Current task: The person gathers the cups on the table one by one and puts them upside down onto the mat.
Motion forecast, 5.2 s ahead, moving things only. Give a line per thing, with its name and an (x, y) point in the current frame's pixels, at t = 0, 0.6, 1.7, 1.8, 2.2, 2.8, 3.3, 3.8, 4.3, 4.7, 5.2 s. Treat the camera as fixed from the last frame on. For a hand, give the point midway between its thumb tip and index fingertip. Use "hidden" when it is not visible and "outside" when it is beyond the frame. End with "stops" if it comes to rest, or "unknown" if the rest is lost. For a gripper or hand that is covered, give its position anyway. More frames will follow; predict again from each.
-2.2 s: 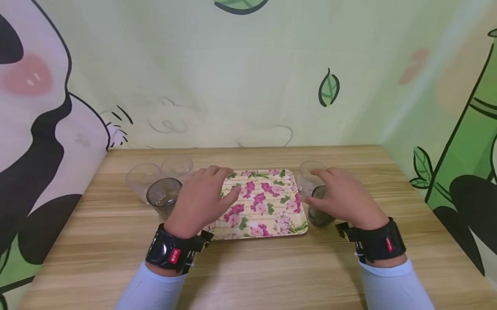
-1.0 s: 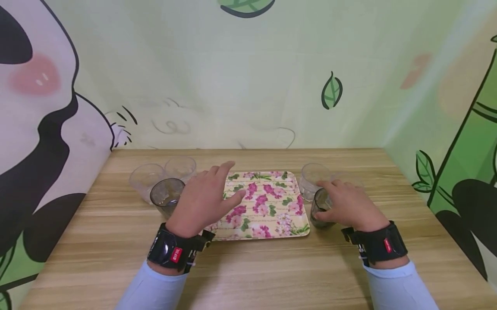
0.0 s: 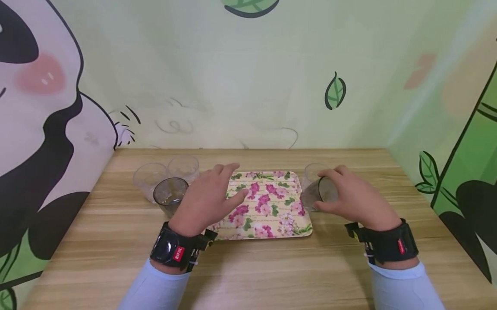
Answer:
smoky gray glass cup: (319, 195) (300, 182) (277, 185) (274, 185) (272, 188) (269, 190) (268, 190) (267, 189) (252, 188) (246, 189) (241, 188)
left hand: (241, 176) (241, 177) (253, 182) (252, 183) (254, 185) (256, 187) (257, 187) (254, 188) (245, 185) (246, 185) (242, 184)
right hand: (308, 188) (292, 180) (280, 185) (278, 187) stops

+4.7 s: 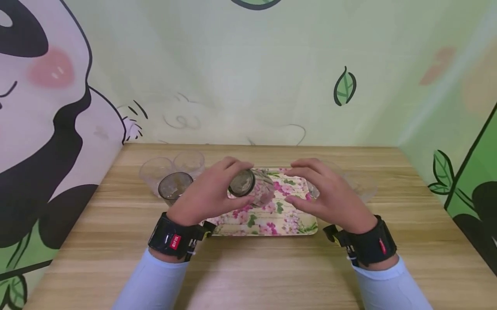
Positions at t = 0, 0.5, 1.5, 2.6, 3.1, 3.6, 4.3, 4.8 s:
smoky gray glass cup: (251, 186) (244, 186) (239, 176) (229, 177) (227, 179) (225, 181) (226, 182) (223, 178)
left hand: (251, 181) (247, 181) (240, 167) (234, 166) (232, 166) (231, 165) (234, 163) (243, 164)

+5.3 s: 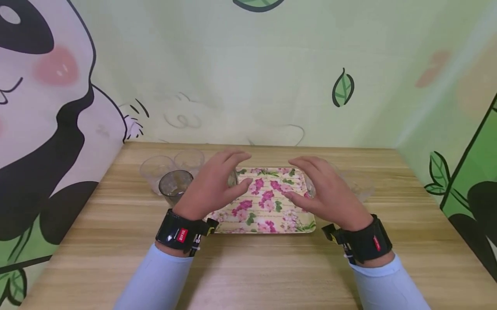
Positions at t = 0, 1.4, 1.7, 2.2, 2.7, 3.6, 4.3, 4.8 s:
left hand: (247, 166) (254, 176) (254, 176) (253, 176) (254, 175) (251, 174) stops
right hand: (282, 176) (283, 178) (287, 177) (304, 168) (313, 164) (325, 176) (337, 176) (333, 179)

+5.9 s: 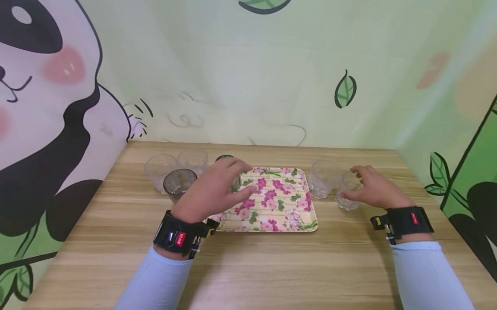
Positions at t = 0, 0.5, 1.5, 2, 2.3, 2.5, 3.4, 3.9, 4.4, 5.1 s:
clear glass cup: (352, 190) (354, 190) (364, 170) (359, 159) (349, 158) (340, 161) (316, 169) (303, 176) (293, 184) (284, 189)
left hand: (251, 177) (251, 177) (252, 177) (251, 173) (251, 174) (251, 174) (254, 175) (257, 175) (264, 178) (272, 185)
right hand: (334, 180) (339, 178) (352, 164) (351, 155) (343, 157) (337, 159) (316, 167) (304, 176) (295, 184) (287, 188)

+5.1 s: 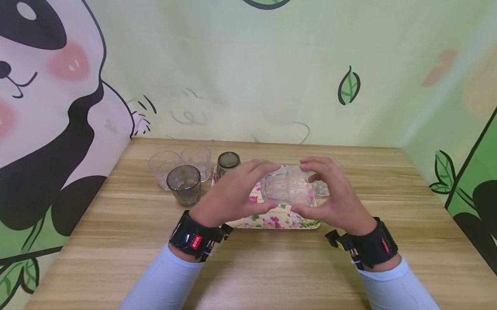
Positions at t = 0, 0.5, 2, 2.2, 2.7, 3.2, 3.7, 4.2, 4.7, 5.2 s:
clear glass cup: (287, 186) (286, 187) (277, 186) (275, 185) (272, 186) (270, 179) (268, 176) (264, 174) stops
left hand: (274, 182) (275, 185) (272, 184) (271, 183) (273, 181) (273, 176) (272, 171) (270, 169) stops
right hand: (290, 185) (291, 186) (294, 179) (295, 178) (295, 178) (296, 176) (294, 176) (293, 177) (294, 178) (298, 174)

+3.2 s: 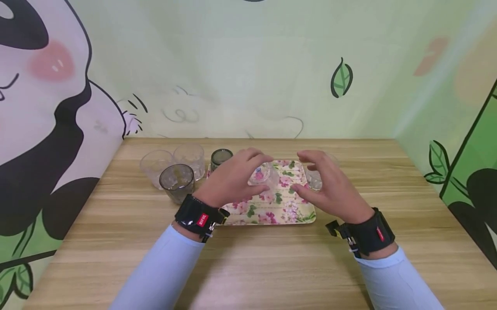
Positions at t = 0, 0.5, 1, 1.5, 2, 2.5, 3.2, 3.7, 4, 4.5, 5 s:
left hand: (267, 172) (266, 168) (264, 166) (263, 166) (262, 165) (261, 164) (260, 161) (263, 162) (262, 163) (258, 166) (261, 170)

